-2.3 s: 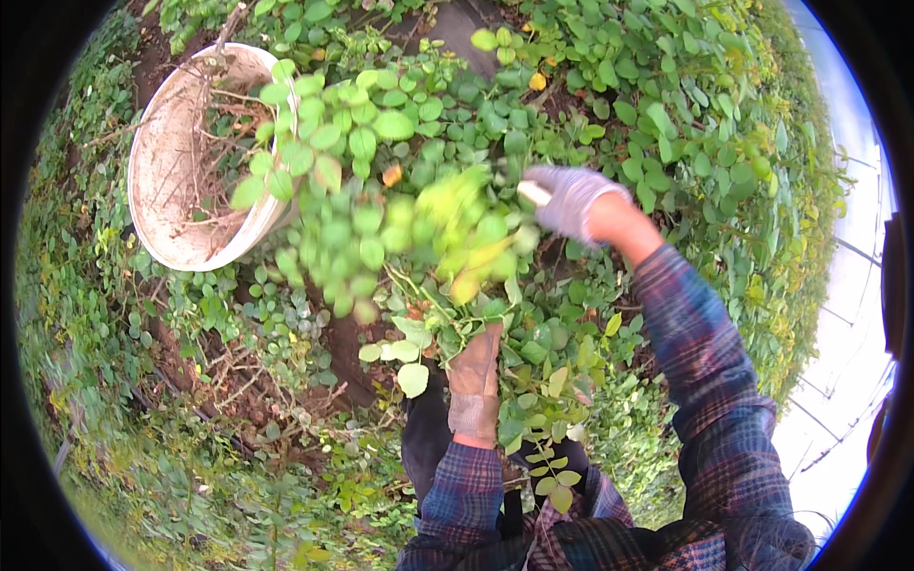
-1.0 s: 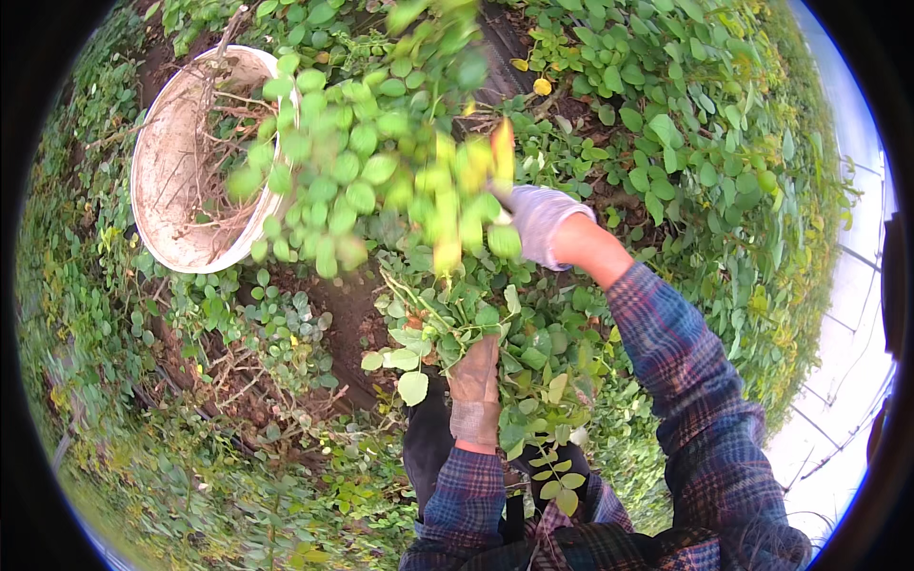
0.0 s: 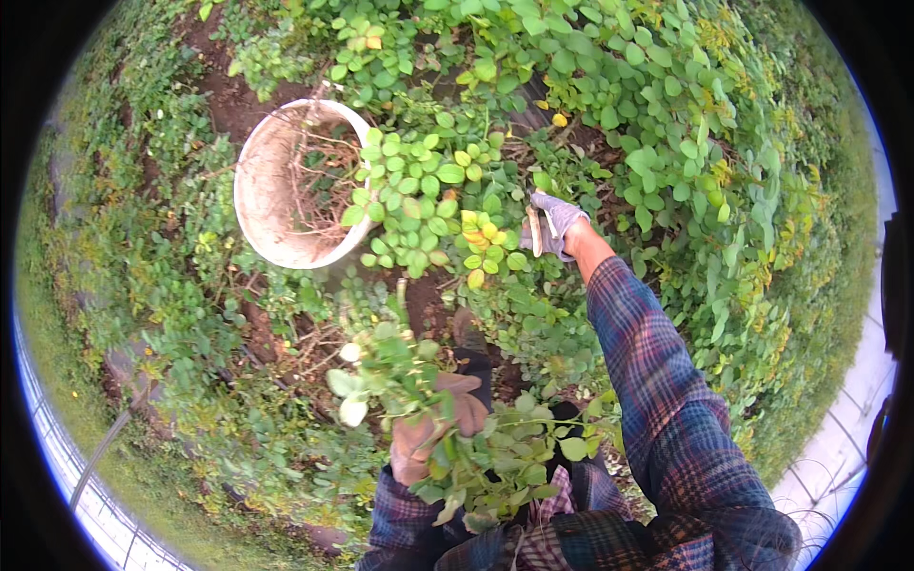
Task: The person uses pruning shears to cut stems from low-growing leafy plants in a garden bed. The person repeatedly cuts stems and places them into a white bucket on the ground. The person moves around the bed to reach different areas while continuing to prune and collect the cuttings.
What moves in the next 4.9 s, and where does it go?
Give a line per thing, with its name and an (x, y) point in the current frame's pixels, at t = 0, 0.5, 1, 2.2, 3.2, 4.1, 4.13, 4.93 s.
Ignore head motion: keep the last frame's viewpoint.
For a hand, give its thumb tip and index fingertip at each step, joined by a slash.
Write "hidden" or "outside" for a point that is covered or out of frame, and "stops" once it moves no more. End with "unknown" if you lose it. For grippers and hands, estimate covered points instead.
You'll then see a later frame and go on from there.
white-handled pruning shears: (534, 221) (526, 222) (539, 225) (516, 212) (545, 175) (521, 188) (524, 189) (568, 175)
bunch of leafy cut stems: (450, 421) (449, 425) (484, 398) (361, 251) (390, 371) (401, 399) stops
left hand: (432, 415)/(467, 385) (439, 410)/(449, 380) (496, 373)/(497, 364) (390, 246)/(397, 229) (373, 340)/(392, 348) (364, 343)/(382, 335) (363, 344)/(382, 336) (365, 349)/(384, 343)
right hand: (532, 193)/(527, 207) (531, 193)/(521, 209) (531, 213)/(525, 222) (498, 222)/(515, 214) (549, 150)/(538, 163) (522, 160)/(521, 164) (518, 165)/(517, 169) (549, 176)/(557, 177)

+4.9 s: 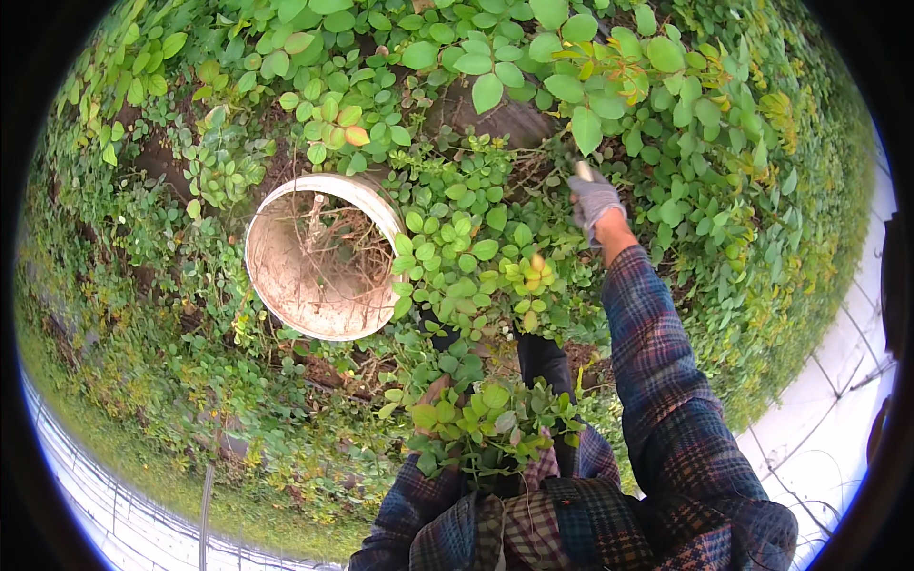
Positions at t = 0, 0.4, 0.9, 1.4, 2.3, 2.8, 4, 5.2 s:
white-handled pruning shears: (583, 171) (555, 214) (560, 191) (556, 214) (547, 199) (542, 207) (538, 187) (529, 165)
right hand: (565, 179)/(570, 169) (564, 229)/(561, 210) (557, 204)/(565, 191) (546, 188)/(545, 197) (538, 201)/(544, 193) (530, 178)/(529, 191) (537, 195)/(540, 185) (515, 174)/(526, 174)

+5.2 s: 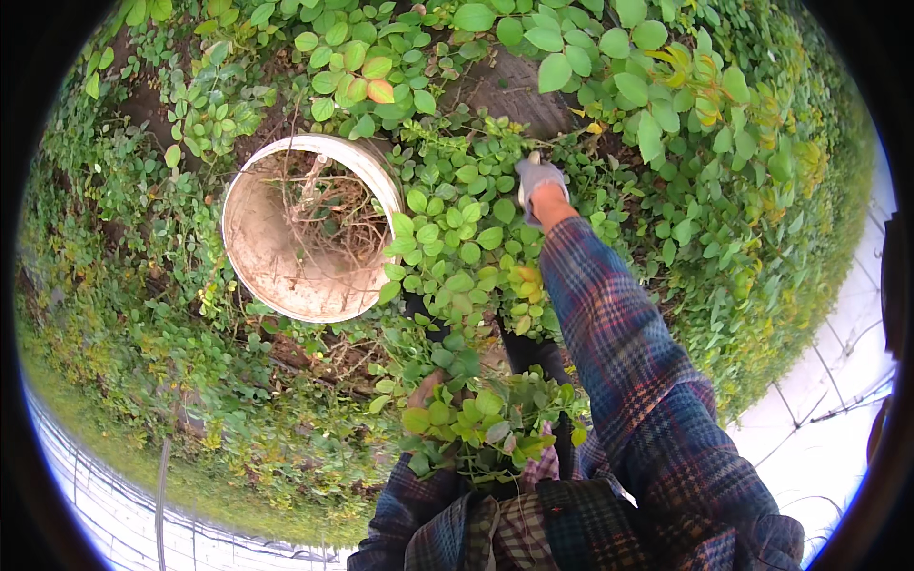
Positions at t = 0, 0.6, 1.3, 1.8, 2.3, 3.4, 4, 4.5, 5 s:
white-handled pruning shears: (534, 160) (543, 201) (556, 193) (472, 225) (506, 218) (495, 243) (476, 260) (473, 258) (566, 181)
bunch of leafy cut stems: (474, 413) (487, 410) (515, 403) (500, 391) (477, 351) (490, 334) (487, 341) (483, 340) (472, 353)
left hand: (434, 375)/(450, 365) (444, 375)/(459, 361) (469, 376)/(479, 361) (441, 375)/(450, 353) (414, 324)/(425, 298) (464, 315)/(473, 296) (458, 321)/(458, 302) (467, 324)/(459, 307) (445, 341)/(441, 322)
right hand: (519, 166)/(529, 168) (527, 213)/(530, 204) (561, 207)/(562, 195) (484, 251)/(470, 219) (499, 242)/(493, 200) (499, 262)/(498, 245) (483, 280)/(481, 258) (475, 280)/(473, 263) (555, 224)/(553, 184)

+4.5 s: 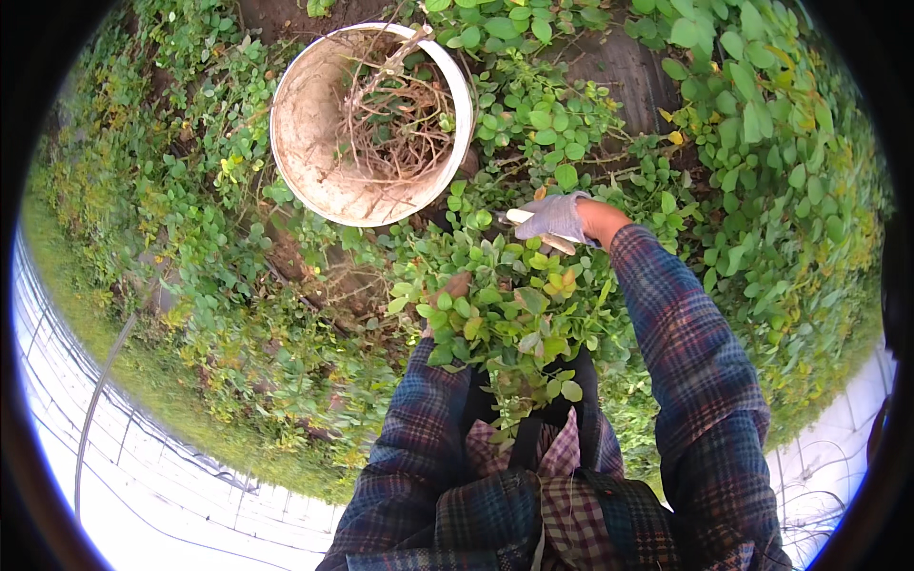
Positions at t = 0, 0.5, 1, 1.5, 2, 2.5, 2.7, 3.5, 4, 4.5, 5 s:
white-handled pruning shears: (518, 217) (641, 168) (553, 282) (586, 267) (567, 247) (528, 241) (550, 259) (547, 274) (542, 399) (798, 457) (791, 463)
bunch of leafy cut stems: (491, 311) (479, 318) (495, 323) (496, 312) (488, 330) (479, 339) (484, 339) (465, 336) (467, 315) hidden (857, 364)
left hand: (481, 290)/(479, 269) (456, 294)/(458, 275) (475, 295)/(485, 274) (476, 264)/(488, 260) (470, 306)/(475, 277) (460, 315)/(466, 291) (464, 318)/(472, 293) (452, 307)/(469, 283) (485, 315)/(508, 274) unknown
right hand: (514, 237)/(514, 224) (620, 203)/(625, 170) (555, 299)/(551, 266) (575, 291)/(570, 269) (560, 266)/(555, 254) (522, 257)/(520, 246) (539, 273)/(536, 257) (532, 292)/(537, 262) (526, 435)/(572, 340) (786, 474)/(810, 437) (781, 477)/(796, 449)

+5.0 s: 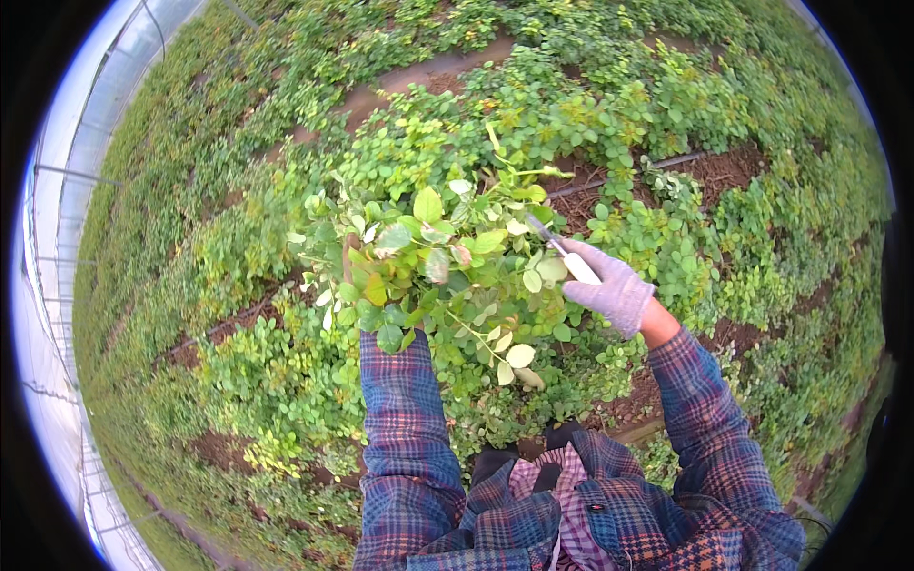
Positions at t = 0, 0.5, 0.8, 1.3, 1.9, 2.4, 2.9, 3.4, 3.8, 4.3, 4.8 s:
white-handled pruning shears: (568, 257) (557, 224) (594, 220) (525, 261) (535, 264) (529, 274) (544, 255) (546, 231) (558, 257) (569, 245) (557, 275)
bunch of leafy cut stems: (428, 257) (468, 231) (457, 232) (464, 207) (468, 218) (465, 222) (471, 227) (475, 241) (463, 235) (462, 243) (465, 243)
left hand: (345, 239)/(384, 219) (422, 197)/(433, 189) (409, 194)/(429, 187) (418, 202)/(433, 188) (480, 247)/(462, 242) (478, 256)/(465, 248) (490, 221)/(483, 208) (478, 220)/(474, 204) (461, 216)/(457, 200) (474, 233)/(471, 219) (468, 237)/(479, 233)
right hand: (565, 291)/(561, 245) (557, 238)/(554, 226) (582, 232)/(587, 216) (525, 282)/(531, 247) (525, 278)/(532, 251) (517, 282)/(522, 262) (537, 272)/(545, 239) (541, 243)/(542, 224) (548, 273)/(557, 235) (554, 265)/(554, 239) (547, 287)/(540, 257)

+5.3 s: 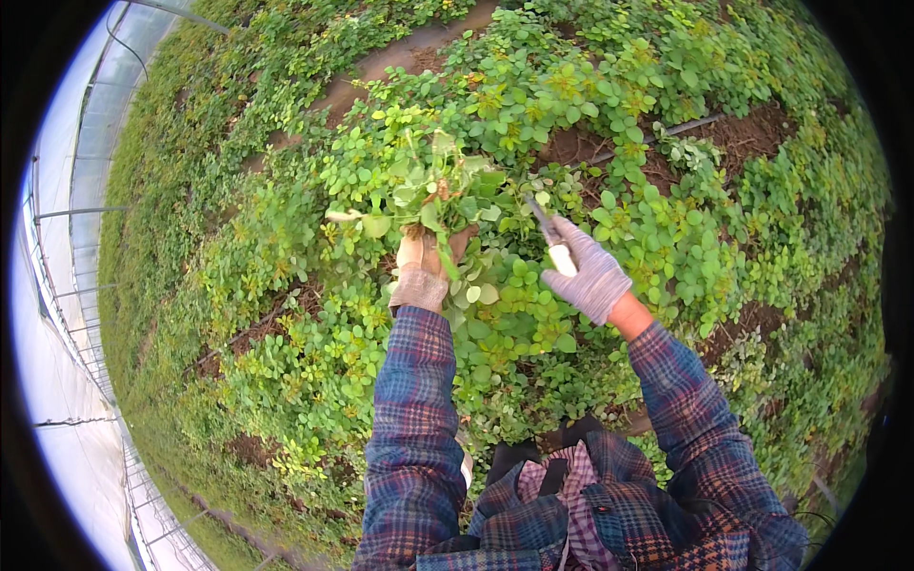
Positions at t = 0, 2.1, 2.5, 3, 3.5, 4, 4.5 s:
white-handled pruning shears: (556, 247) (609, 274) (615, 277) (547, 305) (670, 290) (601, 422) (583, 456)
bunch of leafy cut stems: (436, 203) (493, 171) (538, 201) (538, 201) (538, 201) hidden hidden
left hand: (473, 218)/(451, 195) (524, 208)/(491, 181) (527, 221)/(522, 216) (432, 219)/(441, 236) (449, 390)/(461, 390) (463, 497)/(468, 491) (471, 488)/(464, 479)
right hand: (547, 272)/(558, 217) (587, 262)/(592, 265) (587, 271)/(589, 277) (555, 314)/(545, 266) (649, 302)/(663, 268) (594, 436)/(597, 410) (572, 478)/(587, 447)

